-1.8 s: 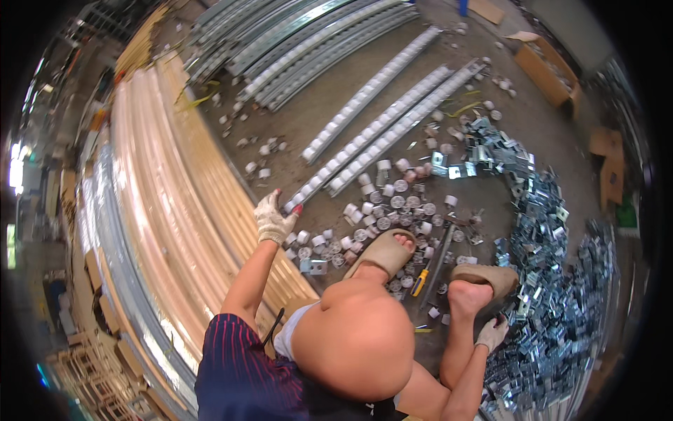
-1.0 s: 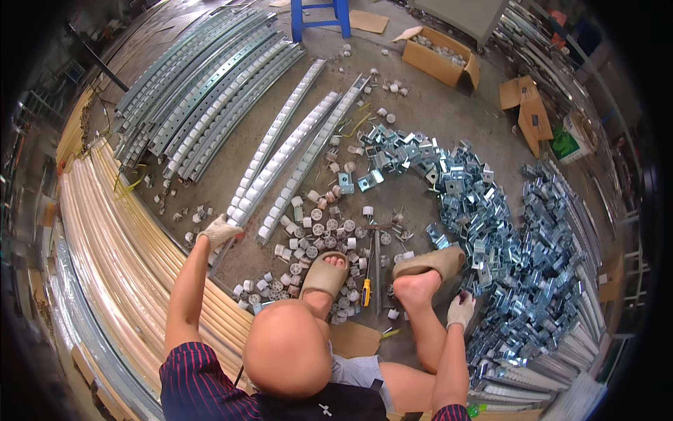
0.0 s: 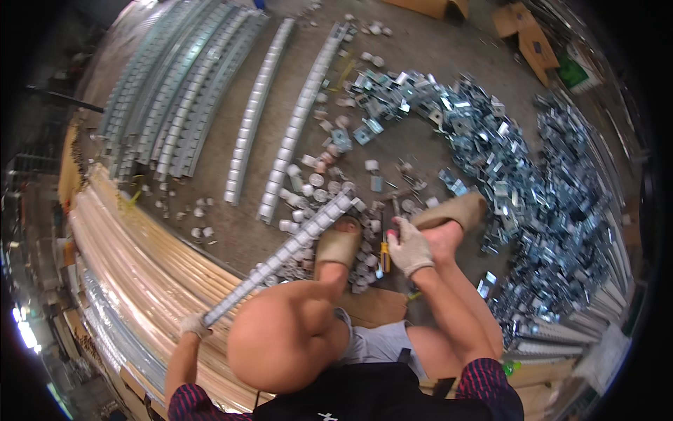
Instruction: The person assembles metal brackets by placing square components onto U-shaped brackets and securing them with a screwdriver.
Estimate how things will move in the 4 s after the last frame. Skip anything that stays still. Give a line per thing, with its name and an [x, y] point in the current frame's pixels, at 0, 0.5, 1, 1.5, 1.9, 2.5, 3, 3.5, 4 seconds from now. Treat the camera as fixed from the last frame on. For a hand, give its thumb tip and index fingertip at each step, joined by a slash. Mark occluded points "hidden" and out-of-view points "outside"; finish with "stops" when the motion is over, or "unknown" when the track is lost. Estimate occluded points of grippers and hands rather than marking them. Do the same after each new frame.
metal roller track with white wheels: [279, 258] [274, 255] [280, 264] [283, 265] [279, 261] [279, 263] [274, 266] [292, 283] [277, 258]
square steel bracket with hole: [452, 182] [452, 182] [452, 182] [452, 182] [452, 182] [451, 181] [418, 187] [386, 222] [383, 231]
left hand: [216, 331]/[209, 315] [342, 219]/[329, 197] [354, 234]/[338, 218] [355, 237]/[340, 221] [354, 233]/[340, 218] [354, 232]/[338, 218] [360, 237]/[345, 215] [364, 248]/[361, 228] [358, 253]/[358, 230]
right hand: [396, 234]/[401, 220] [383, 255]/[395, 236] [396, 246]/[394, 237] [372, 261]/[377, 252] [382, 262]/[389, 250] [446, 191]/[457, 179] [418, 203]/[425, 187] [398, 208]/[396, 208] [399, 215]/[396, 214]

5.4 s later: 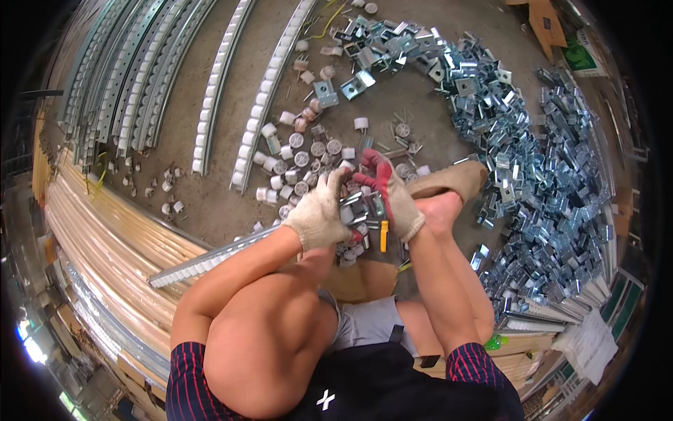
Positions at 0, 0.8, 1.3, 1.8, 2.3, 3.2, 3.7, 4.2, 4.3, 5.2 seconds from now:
metal roller track with white wheels: [250, 244] [228, 252] [236, 244] [120, 201] [290, 185] [239, 245] [234, 252] [240, 253] stops
yellow-handled screwdriver: [384, 226] [384, 226] [384, 226] [384, 226] [384, 226] [382, 213] [381, 220] [365, 217] stops
square steel bracket with hole: [366, 207] [335, 219] [324, 213] [231, 228] [354, 126] [161, 329] [158, 336] stops
left hand: [351, 232]/[343, 172] [306, 227]/[284, 180] [164, 232]/[171, 233] [19, 162]/[32, 148] [245, 254]/[237, 231] [311, 193]/[297, 165] [318, 189]/[300, 159] [335, 197]/[318, 181] [338, 201]/[321, 185] [338, 202]/[322, 187]
right hand: [378, 166]/[362, 159] [339, 165]/[320, 185] [320, 180]/[303, 179] [439, 131]/[437, 130] [393, 103]/[394, 86] [370, 235]/[384, 221] [386, 242]/[389, 212] [378, 227]/[376, 212] [379, 227]/[377, 213] [384, 227]/[381, 222]

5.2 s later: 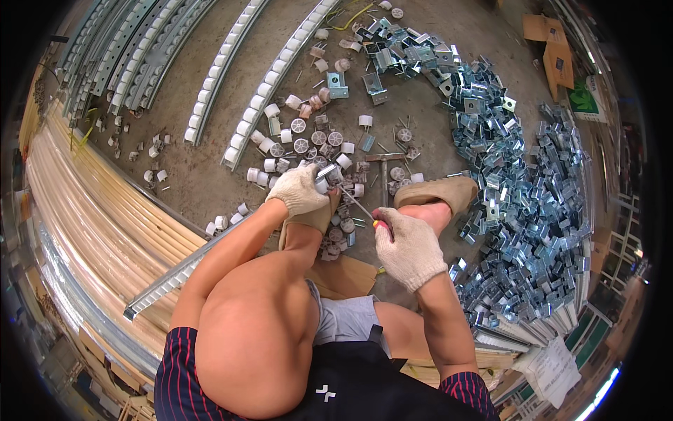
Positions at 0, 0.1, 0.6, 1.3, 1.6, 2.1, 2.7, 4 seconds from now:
yellow-handled screwdriver: [370, 216] [370, 216] [366, 214] [335, 234] [350, 223] [342, 224] [348, 215] [383, 211]
right hand: [381, 224]/[378, 219] [379, 223]/[376, 218] [375, 222]/[374, 217] [327, 253]/[343, 227] [349, 231]/[354, 214] [340, 241]/[349, 218] [347, 222]/[348, 224] [382, 222]/[382, 207]

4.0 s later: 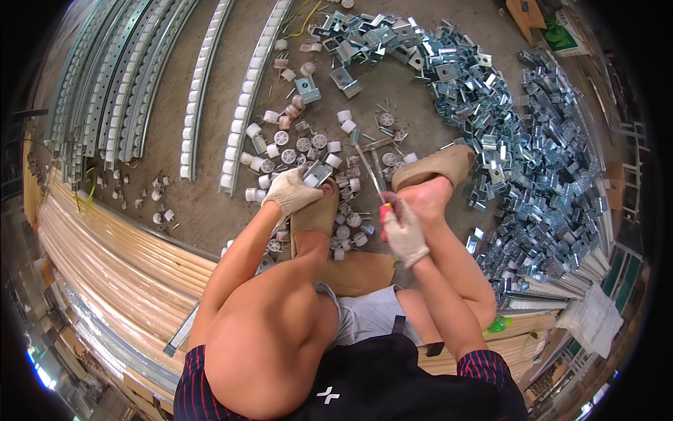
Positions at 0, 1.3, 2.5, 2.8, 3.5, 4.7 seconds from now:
metal roller track with white wheels: [233, 253] [221, 275] [241, 268] [241, 265] [244, 263] [230, 258]
yellow-handled screwdriver: [382, 200] [378, 176] stops
metal-handled hammer: [380, 177] [380, 177] [380, 177] [380, 177] [380, 177] [433, 181]
square steel bracket with hole: [171, 348] [160, 340] [159, 330] [158, 326] [159, 332] [153, 337]
square steel bracket with hole: [345, 81] [362, 127] [341, 203] [343, 199] [341, 197] [325, 181]
left hand: [326, 191]/[309, 179] [330, 189]/[320, 191] [324, 232]/[315, 216] [329, 232]/[326, 205] [320, 229]/[320, 193] [307, 217]/[306, 185]
right hand: [384, 211]/[381, 196] [376, 118]/[379, 116] [349, 178]/[343, 173] [348, 168]/[345, 166] [357, 170]/[349, 173] [420, 164]/[416, 150]

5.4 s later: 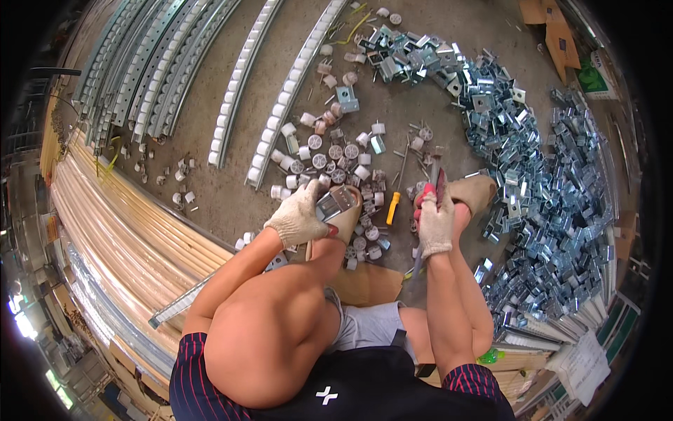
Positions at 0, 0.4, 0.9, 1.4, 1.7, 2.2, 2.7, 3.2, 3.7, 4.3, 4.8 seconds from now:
metal roller track with white wheels: [240, 258] [240, 261] [252, 247] [304, 155] [567, 175] [617, 311] hidden hidden hidden hidden hidden
metal roller track with white wheels: [238, 72] [238, 72] [238, 72] [238, 72] [238, 72] [238, 72] [238, 72] [238, 72] [294, 52] [510, 207] [345, 240]
metal-handled hammer: [431, 205] [392, 191] [391, 202] stops
square steel bracket with hole: [156, 321] [150, 324] [133, 319] outside hidden hidden hidden hidden hidden hidden hidden
square steel bracket with hole: [335, 201] [327, 204] [314, 214] [391, 276] [478, 283] hidden hidden hidden hidden hidden hidden
left hand: [334, 230]/[323, 192] [314, 232]/[308, 201] [249, 260]/[244, 233] [332, 234]/[368, 201] [330, 246]/[352, 217] [320, 226]/[333, 196] [303, 161]/[288, 135] [233, 151]/[207, 145] [239, 151]/[239, 148] [269, 274]/[264, 256] [247, 303]/[236, 281]
right hand: [419, 196]/[428, 176] [377, 200]/[397, 176] [328, 207]/[323, 199] [371, 279]/[382, 253] [477, 274]/[478, 269] [619, 285]/[605, 283] [598, 272]/[607, 270] [577, 300]/[586, 308] [534, 336]/[542, 345] [476, 131]/[447, 115] [385, 161]/[383, 157]

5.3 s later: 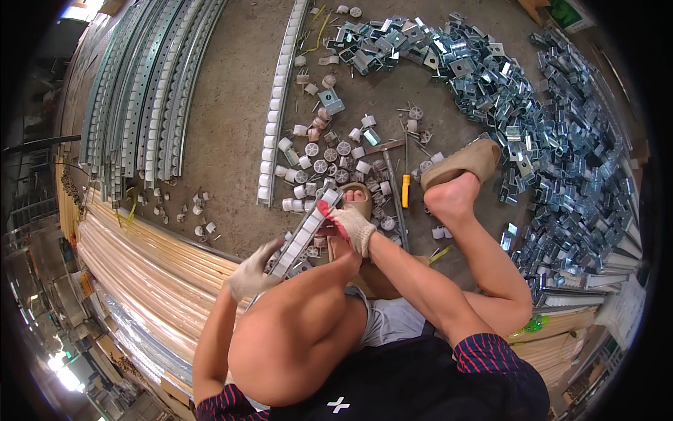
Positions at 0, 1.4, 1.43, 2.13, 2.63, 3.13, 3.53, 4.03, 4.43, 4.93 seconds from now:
metal roller track with white wheels: [292, 250] [297, 259] [300, 256] [294, 256] [280, 250] [289, 257] [291, 262] [291, 260] [287, 264] [294, 260]
square steel bracket with hole: hidden hidden hidden hidden [377, 65] [388, 140] [389, 179] [357, 200] stops
left hand: [287, 279]/[279, 239] [350, 230]/[338, 208] [351, 230]/[340, 206] [350, 233]/[332, 200] [346, 220]/[327, 198] [353, 225]/[337, 201] [355, 226]/[337, 202] [354, 230]/[341, 207] [352, 227]/[344, 199] [351, 225]/[345, 194]
right hand: [318, 217]/[327, 207] [370, 181]/[367, 183] [369, 184]/[367, 186] [391, 136]/[393, 116] [367, 70]/[371, 63] [391, 138]/[387, 122] [376, 182]/[383, 185] [354, 171]/[352, 178] [350, 175]/[354, 184] [360, 170]/[360, 177]

